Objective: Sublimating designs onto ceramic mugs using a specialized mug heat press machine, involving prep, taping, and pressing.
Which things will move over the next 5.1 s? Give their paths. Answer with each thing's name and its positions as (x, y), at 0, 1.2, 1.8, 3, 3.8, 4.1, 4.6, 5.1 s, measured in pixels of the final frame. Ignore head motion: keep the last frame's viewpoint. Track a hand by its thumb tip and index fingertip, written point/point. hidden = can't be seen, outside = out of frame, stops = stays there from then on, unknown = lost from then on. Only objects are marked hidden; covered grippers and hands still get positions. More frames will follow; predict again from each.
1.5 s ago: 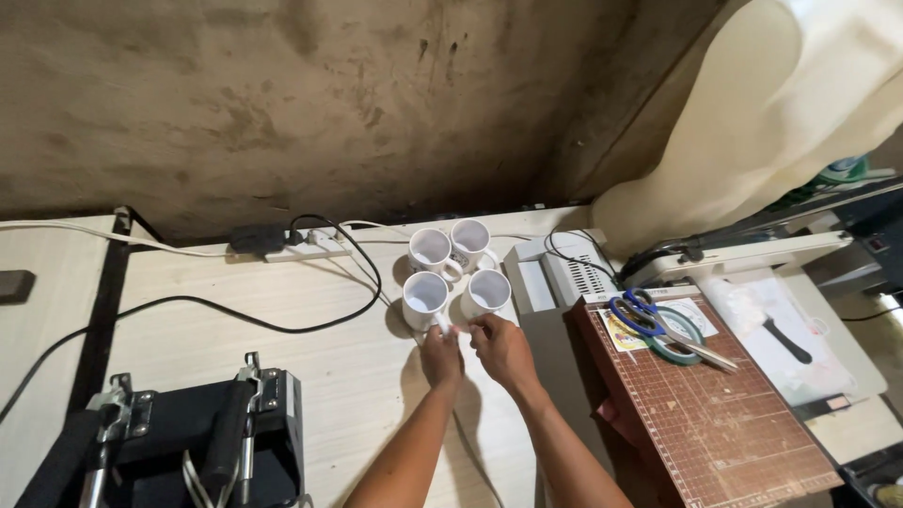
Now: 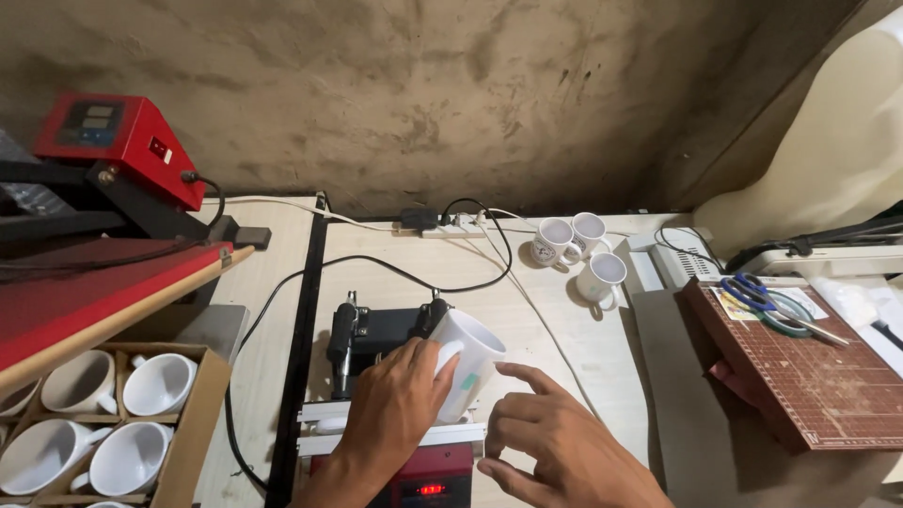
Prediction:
printed transfer paper strip: (471, 381) (471, 379) (472, 378) (475, 381) (471, 379) (478, 378) (482, 380) (495, 387)
right hand: (483, 463)/(505, 463) (477, 460)/(493, 459) (481, 456)/(492, 454) (475, 460)/(485, 459) (619, 433)/(625, 431) (510, 388)/(512, 365) (498, 388)/(502, 378) (512, 416)/(514, 403)

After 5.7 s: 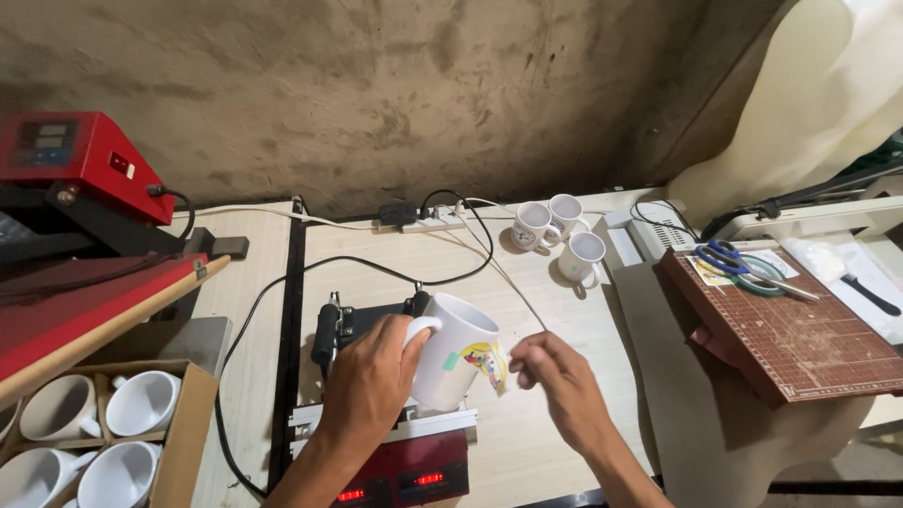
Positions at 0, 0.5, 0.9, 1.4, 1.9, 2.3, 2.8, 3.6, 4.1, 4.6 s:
white ceramic mug with yellow print: (454, 350) (465, 355) (472, 360) (483, 367) (463, 382) (460, 388) (460, 382) (475, 395) (473, 389) (471, 377)
printed transfer paper strip: (492, 365) (500, 371) (510, 380) (504, 339) (503, 347) (494, 327) (514, 345) (484, 327) (492, 339) (522, 334)
left hand: (425, 334)/(410, 333) (436, 341)/(421, 334) (448, 348)/(429, 345) (457, 384)/(460, 374) (456, 419)/(436, 414) (454, 428)/(437, 420) (451, 422)/(432, 414) (466, 435)/(449, 422) (467, 432)/(449, 423) (463, 409)/(449, 400)
right hand: (531, 352)/(519, 364) (504, 366)/(503, 358) (513, 382)/(504, 372) (519, 361)/(513, 349) (524, 320)/(521, 313) (524, 288)/(523, 278) (527, 372)/(513, 338) (490, 369)/(488, 365) (495, 339)/(498, 332) (536, 325)/(538, 302)

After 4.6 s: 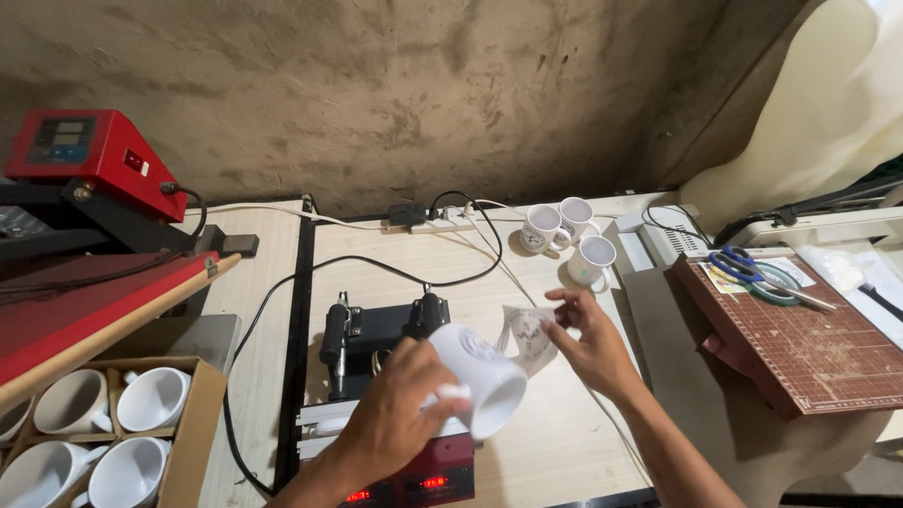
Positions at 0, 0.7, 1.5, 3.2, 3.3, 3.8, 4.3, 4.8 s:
white ceramic mug with yellow print: (477, 378) (474, 314) (467, 305) (490, 310) (495, 309) (507, 335) (573, 319) (540, 261)
printed transfer paper strip: (529, 336) (498, 360) (483, 414) hidden hidden hidden hidden hidden
left hand: (468, 410)/(455, 401) (407, 307)/(421, 328) (407, 311)/(420, 326) (433, 317)/(444, 329) (462, 331)/(465, 332) (521, 368)/(517, 373) (580, 413)/(574, 413) (549, 372)/(545, 373)
right hand: (543, 327)/(545, 304) (514, 398)/(516, 344) (501, 420)/(510, 408) (532, 484)/(526, 459) (510, 418)/(502, 394) (523, 360)/(512, 359) (591, 321)/(609, 332) (559, 269)/(569, 271)

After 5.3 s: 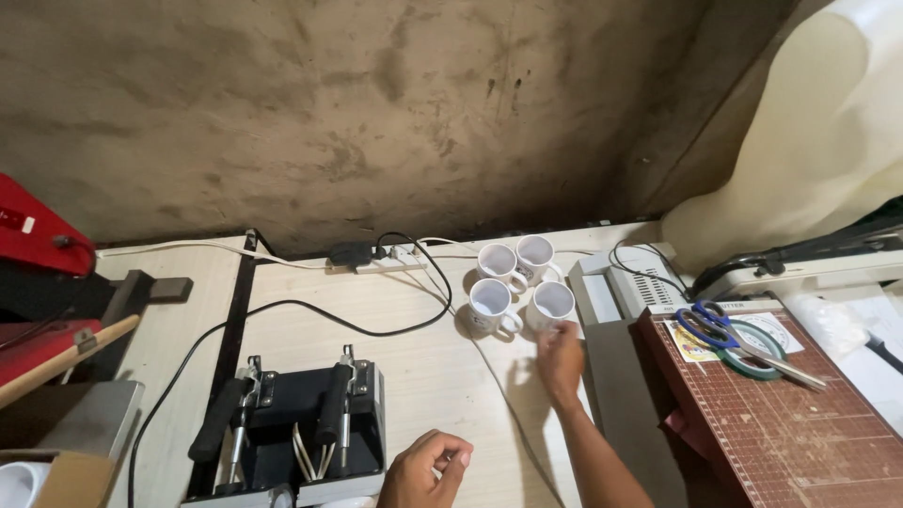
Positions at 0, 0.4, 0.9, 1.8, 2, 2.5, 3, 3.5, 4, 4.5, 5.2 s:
white ceramic mug with yellow print: (552, 308) (561, 308) (499, 361) (347, 442) (338, 449) (329, 450) (336, 438) (336, 435) (326, 433) (325, 444) (320, 459)
printed transfer paper strip: hidden hidden hidden (345, 471) (333, 484) (323, 486) (331, 475) (334, 472) (310, 485) (334, 476) (368, 503)
left hand: (466, 453)/(468, 448) (473, 436)/(473, 432) (500, 403)/(493, 395) (326, 433)/(309, 432) (319, 450)/(298, 449) (313, 455)/(293, 455) (322, 448)/(301, 448) (306, 442)/(290, 434) (293, 454)/(275, 442) (279, 443)/(268, 435) (244, 447)/(260, 443)
right hand: (538, 333)/(551, 327) (570, 332)/(568, 333) (502, 415)/(500, 404) outside outside outside outside outside (327, 486)/(314, 471) (343, 496)/(340, 487) (462, 462)/(449, 426)

